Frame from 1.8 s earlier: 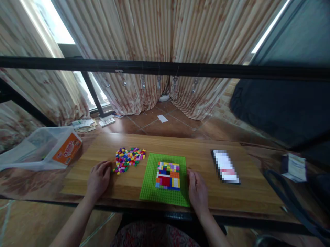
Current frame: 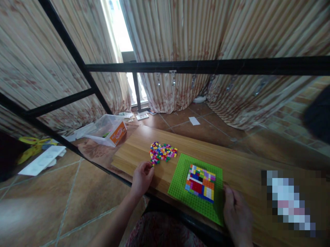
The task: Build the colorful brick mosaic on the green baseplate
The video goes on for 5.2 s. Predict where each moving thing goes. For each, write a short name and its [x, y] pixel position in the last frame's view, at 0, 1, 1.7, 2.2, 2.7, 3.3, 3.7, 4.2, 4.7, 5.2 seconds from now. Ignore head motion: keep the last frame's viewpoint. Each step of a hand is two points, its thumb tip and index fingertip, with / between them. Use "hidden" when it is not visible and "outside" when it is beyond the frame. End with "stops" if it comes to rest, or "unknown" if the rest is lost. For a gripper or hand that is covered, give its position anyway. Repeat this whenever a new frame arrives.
small yellow brick: [153, 165] [192, 170] [193, 169] [193, 166] [194, 166] hidden hidden hidden hidden hidden
left hand: [153, 168]/[152, 168] [189, 172]/[194, 175] [189, 172]/[191, 172] [190, 169]/[191, 170] [190, 168]/[192, 170] [187, 169]/[191, 170] [192, 183]/[194, 175] [169, 155]/[172, 152] [170, 156]/[172, 158] [200, 199]/[199, 201]
right hand: [228, 190]/[223, 188] [225, 188]/[221, 186] [224, 189]/[221, 186] [224, 189]/[221, 186] [224, 189]/[221, 186] [223, 189]/[221, 186] [219, 189]/[219, 187] [220, 189]/[220, 188] [220, 189]/[219, 187] [201, 200]/[197, 193]

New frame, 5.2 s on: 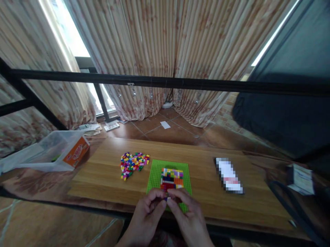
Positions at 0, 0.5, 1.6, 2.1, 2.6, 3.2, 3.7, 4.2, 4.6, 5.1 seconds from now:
small purple brick: [167, 198] [171, 214] [182, 175] [182, 175] [181, 175] [182, 174] hidden hidden hidden hidden
left hand: [167, 201]/[168, 203] [173, 216]/[172, 221] [142, 182]/[142, 182] [142, 182]/[143, 182] [142, 182]/[143, 182] [141, 182]/[142, 182] [165, 205]/[166, 205] [169, 206]/[171, 211] [169, 205]/[171, 214] [169, 207]/[171, 215]
right hand: [169, 201]/[166, 195] [172, 219]/[169, 218] [185, 177]/[182, 176] [184, 177]/[183, 175] [182, 175]/[184, 173] [184, 174]/[186, 171] [168, 207]/[164, 199] [169, 210]/[167, 204] [171, 210]/[167, 203] [171, 212]/[164, 206]

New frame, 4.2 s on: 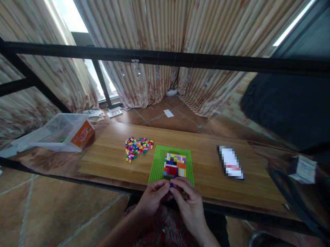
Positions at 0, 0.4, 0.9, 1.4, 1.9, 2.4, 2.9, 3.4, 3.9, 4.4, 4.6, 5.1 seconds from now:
small purple brick: [171, 185] [172, 184] [170, 185] [171, 186] [173, 186] [187, 164] [185, 161] [187, 161] [185, 160] hidden hidden hidden
left hand: [172, 185]/[174, 190] [172, 184]/[174, 192] [172, 186]/[173, 193] [171, 186]/[172, 196] [173, 185]/[174, 196] [158, 173]/[159, 166] [159, 175]/[160, 169] [159, 175]/[160, 170] [159, 175]/[161, 169] [154, 173]/[156, 167] [137, 167]/[137, 164] [131, 162]/[130, 163]
right hand: [172, 189]/[169, 184] [173, 189]/[169, 183] [173, 191]/[167, 185] [173, 191]/[169, 187] [176, 189]/[172, 186] [190, 166]/[188, 165] [187, 164]/[185, 162] [189, 162]/[186, 161] [186, 161]/[185, 161] [191, 160]/[187, 162] [194, 161]/[191, 163] [191, 163]/[188, 163]

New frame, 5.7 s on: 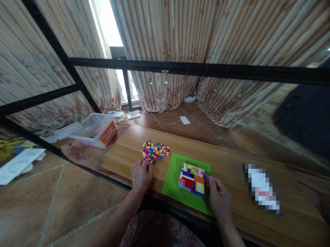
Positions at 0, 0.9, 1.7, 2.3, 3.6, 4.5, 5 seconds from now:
small red brick: hidden hidden [184, 200] [191, 205] [185, 170] stops
left hand: [150, 165]/[150, 166] [152, 163]/[152, 162] [183, 203]/[182, 205] [187, 206]/[184, 208] [164, 167]/[165, 166] stops
right hand: [210, 179]/[206, 178] [210, 179]/[205, 178] [183, 204]/[181, 200] [193, 205]/[189, 200] [188, 171]/[186, 170] [186, 169]/[189, 169] [186, 167]/[189, 167]

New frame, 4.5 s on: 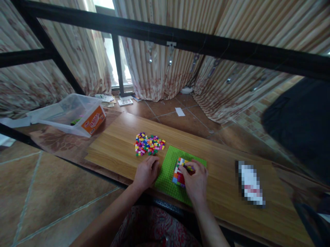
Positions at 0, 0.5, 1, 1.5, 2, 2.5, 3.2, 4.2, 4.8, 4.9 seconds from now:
small orange-yellow brick: hidden hidden [170, 167] [182, 165] [184, 165] [182, 164] hidden hidden hidden hidden
left hand: [158, 163]/[160, 162] [159, 162]/[159, 163] [170, 169]/[174, 171] [180, 167]/[183, 168] [183, 167]/[185, 168] [180, 166]/[181, 161] [180, 166]/[179, 162] [180, 162]/[180, 161] [178, 163]/[178, 161] [174, 166]/[177, 162]
right hand: [181, 166]/[185, 165] [183, 163]/[185, 163] [208, 182]/[204, 179] [204, 183]/[201, 180] stops

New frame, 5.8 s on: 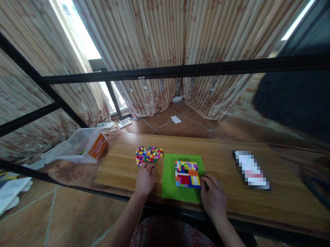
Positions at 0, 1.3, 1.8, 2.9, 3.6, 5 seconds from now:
left hand: [152, 168]/[155, 168] [176, 172]/[177, 172] [176, 172]/[176, 172] [158, 168]/[159, 165] [151, 166]/[154, 164] [177, 171]/[180, 168]

